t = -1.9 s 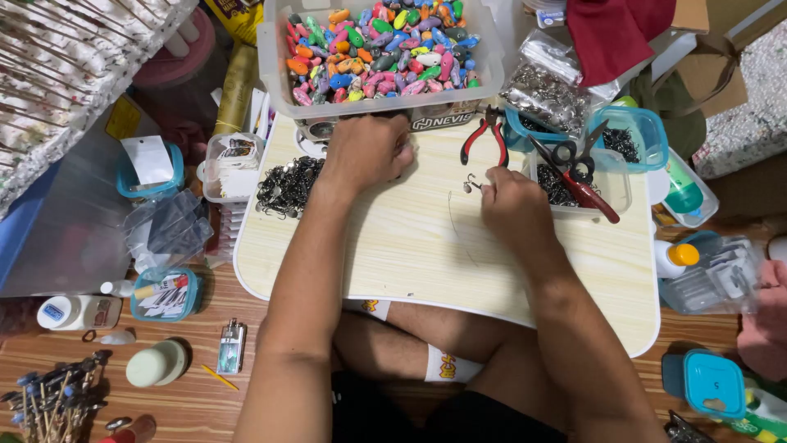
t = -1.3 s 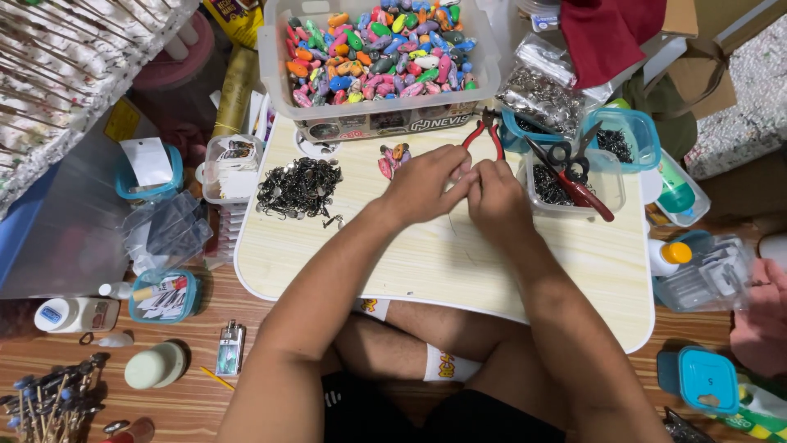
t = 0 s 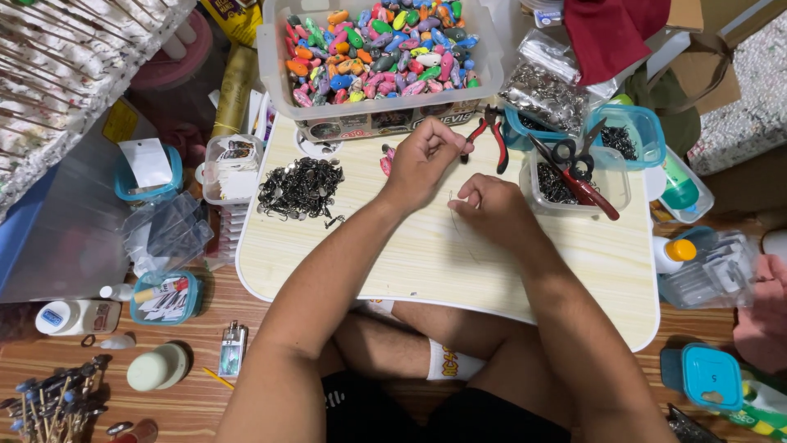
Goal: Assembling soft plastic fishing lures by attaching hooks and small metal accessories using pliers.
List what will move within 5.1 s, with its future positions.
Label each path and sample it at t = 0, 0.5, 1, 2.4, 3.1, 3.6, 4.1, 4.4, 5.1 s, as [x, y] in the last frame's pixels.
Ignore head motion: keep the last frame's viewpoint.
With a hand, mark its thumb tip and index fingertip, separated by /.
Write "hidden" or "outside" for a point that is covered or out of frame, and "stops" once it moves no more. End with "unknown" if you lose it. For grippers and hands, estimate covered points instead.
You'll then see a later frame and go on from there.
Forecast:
black hook with silver spinner blade: [465, 153] [469, 148] [470, 154] hidden hidden [472, 167] [474, 173] [463, 177] [450, 165]
thin strand of fishing line: [455, 224] [461, 204] hidden [481, 160] [487, 152] [483, 156] [484, 157] [486, 154] [491, 150]
left hand: [458, 142]/[456, 142] [466, 146]/[476, 128] [471, 150]/[473, 128] [479, 162]/[480, 120] [479, 156]/[480, 142] [467, 147]/[473, 155] [472, 155]/[486, 161] [478, 152]/[488, 156] [466, 141]/[474, 145]
right hand: [452, 206]/[466, 199] [456, 198]/[461, 192] [527, 163]/[525, 157] [495, 174]/[495, 168] [493, 159]/[498, 150] [489, 160]/[495, 154] [488, 166]/[491, 158] [488, 162]/[497, 152] [503, 156]/[508, 148]

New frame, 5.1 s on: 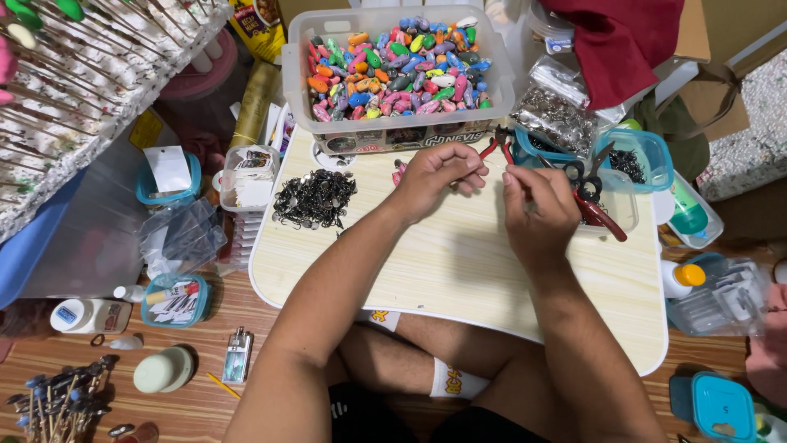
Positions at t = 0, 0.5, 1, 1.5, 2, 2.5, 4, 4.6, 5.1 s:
black hook with silver spinner blade: [455, 183] [455, 181] [477, 181] [477, 184] hidden hidden [455, 210] [463, 209] [463, 207]
left hand: [470, 160]/[479, 165] [461, 146]/[468, 152] [476, 162]/[481, 165] [475, 161]/[480, 166] [483, 179]/[484, 185] [490, 195]/[492, 189] [458, 151]/[464, 139] [459, 160]/[467, 148] [418, 119]/[396, 89]
right hand: [506, 175]/[511, 168] [499, 184]/[510, 177] [471, 190]/[483, 180] [474, 192]/[484, 186] [504, 174]/[492, 178] [518, 173]/[504, 170] [485, 178]/[472, 181] [486, 178]/[473, 178] [485, 174]/[474, 173]

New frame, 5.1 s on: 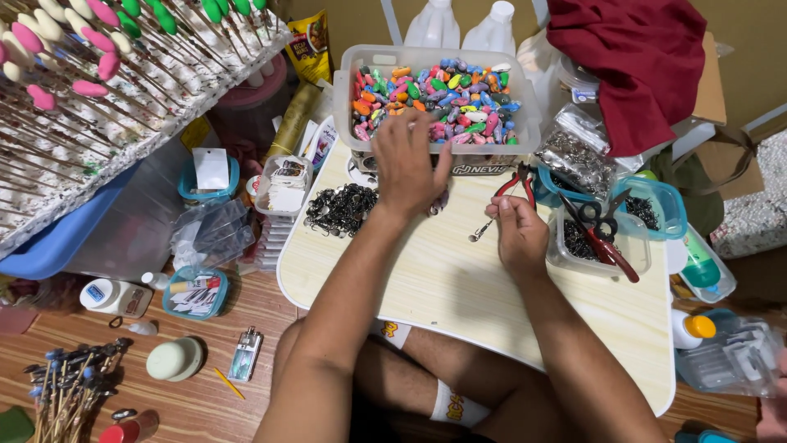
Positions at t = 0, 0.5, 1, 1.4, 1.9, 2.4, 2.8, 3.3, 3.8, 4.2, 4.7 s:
yellow soft plastic lure body: [454, 81] [454, 81] [454, 81] [454, 81] [474, 129] [494, 175] [495, 185] [500, 198] [500, 199] [496, 196] [493, 196]
left hand: [448, 145]/[432, 116] [439, 138]/[405, 126] [451, 141]/[436, 118] [469, 110]/[455, 92] [463, 89]/[462, 75] [485, 185]/[489, 171] [492, 195]/[495, 176] [498, 194]/[498, 189] [497, 191]/[498, 192] [494, 187]/[496, 188] [493, 181]/[494, 187]
right hand: [504, 202]/[493, 201] [504, 202]/[493, 201] [503, 201]/[493, 202] [501, 202]/[493, 200] [503, 202]/[495, 201] [515, 206]/[506, 197] [501, 206]/[520, 181] [503, 207]/[499, 201] [500, 204]/[495, 206] [498, 204]/[488, 211] [494, 206]/[486, 212]

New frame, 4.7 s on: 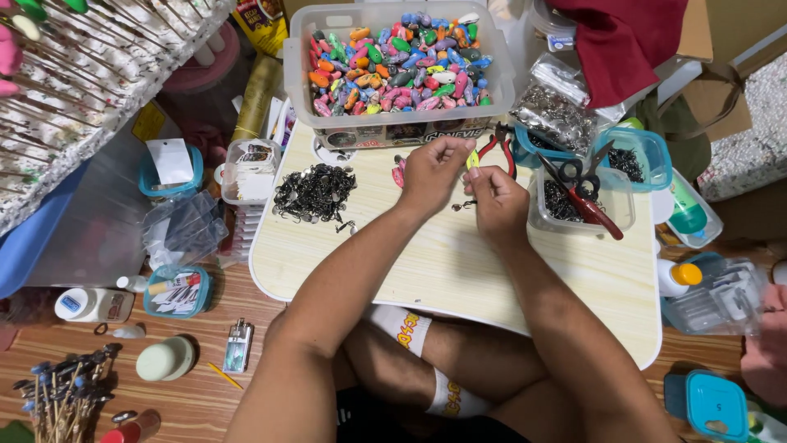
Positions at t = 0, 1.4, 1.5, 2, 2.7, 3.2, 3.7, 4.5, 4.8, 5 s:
yellow soft plastic lure body: [472, 160] [490, 168] [488, 165] [486, 158] [491, 163] [488, 163] [491, 164] [481, 160] [489, 158] [489, 164]
left hand: [471, 144]/[473, 150] [480, 167]/[495, 154] [478, 164]/[491, 151] [480, 169]/[487, 149] [482, 165]/[488, 150] [482, 169]/[490, 155] [482, 164]/[491, 146] [476, 158]/[486, 146] [481, 167]/[488, 149] [482, 172]/[488, 151]
right hand: [474, 170]/[466, 178] [495, 177]/[481, 188] [492, 177]/[483, 184] [490, 174]/[490, 169] [491, 175]/[498, 167] [491, 176]/[495, 174] [492, 176]/[495, 173] [487, 178]/[493, 166] stops

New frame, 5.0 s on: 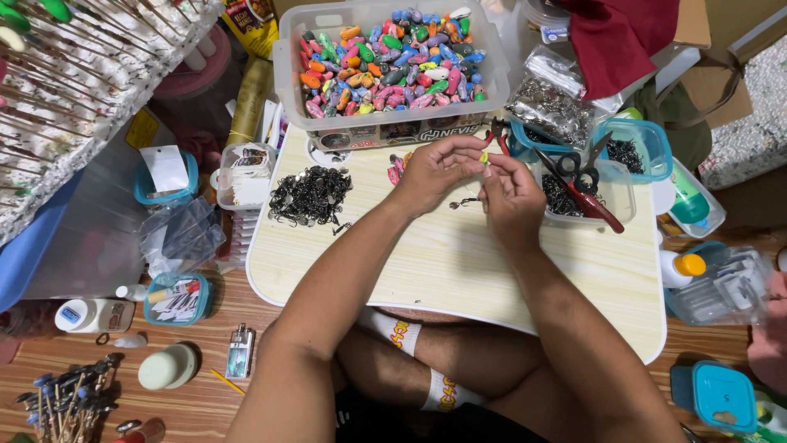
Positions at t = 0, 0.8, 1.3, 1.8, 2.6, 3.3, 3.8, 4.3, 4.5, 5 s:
right hand: [486, 172]/[487, 160] [491, 170]/[492, 165] [487, 175]/[482, 162] [482, 174]/[487, 169] [496, 164]/[482, 168] [500, 166]/[490, 173] [496, 168]/[487, 177] [483, 173]/[477, 173] [472, 178]/[484, 161] [475, 175]/[488, 163]

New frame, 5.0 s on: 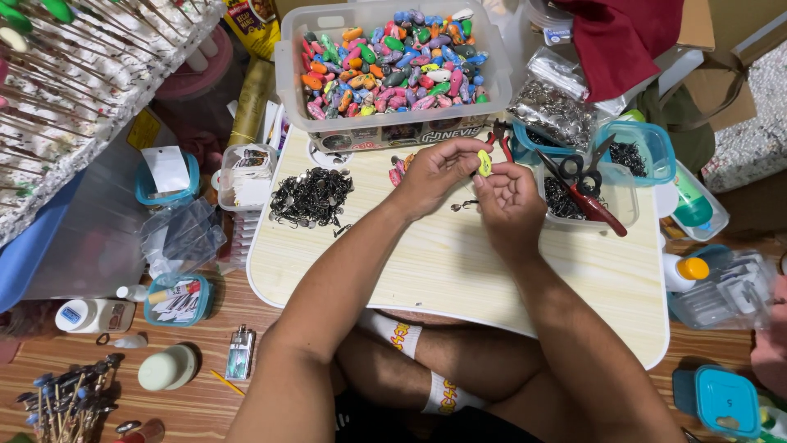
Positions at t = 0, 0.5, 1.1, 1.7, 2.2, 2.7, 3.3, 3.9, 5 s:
yellow soft plastic lure body: [483, 162] [463, 135] [460, 136] [470, 145] [466, 146] [466, 146] [478, 157] [484, 162] [486, 172]
thin strand of fishing line: hidden [464, 177] [466, 168] hidden hidden hidden [483, 176] hidden hidden
left hand: [475, 160]/[488, 152] [465, 145]/[469, 124] [465, 146]/[466, 127] [456, 140]/[477, 128] [450, 140]/[472, 127] [448, 139]/[468, 126] [463, 152]/[483, 142] [469, 157]/[487, 151] [476, 168]/[493, 166]
right hand: [478, 180]/[491, 168] [466, 192]/[476, 181] [472, 186]/[472, 169] [501, 173]/[496, 166] [493, 182]/[486, 172] [482, 186]/[486, 170] [482, 187]/[488, 175] stops

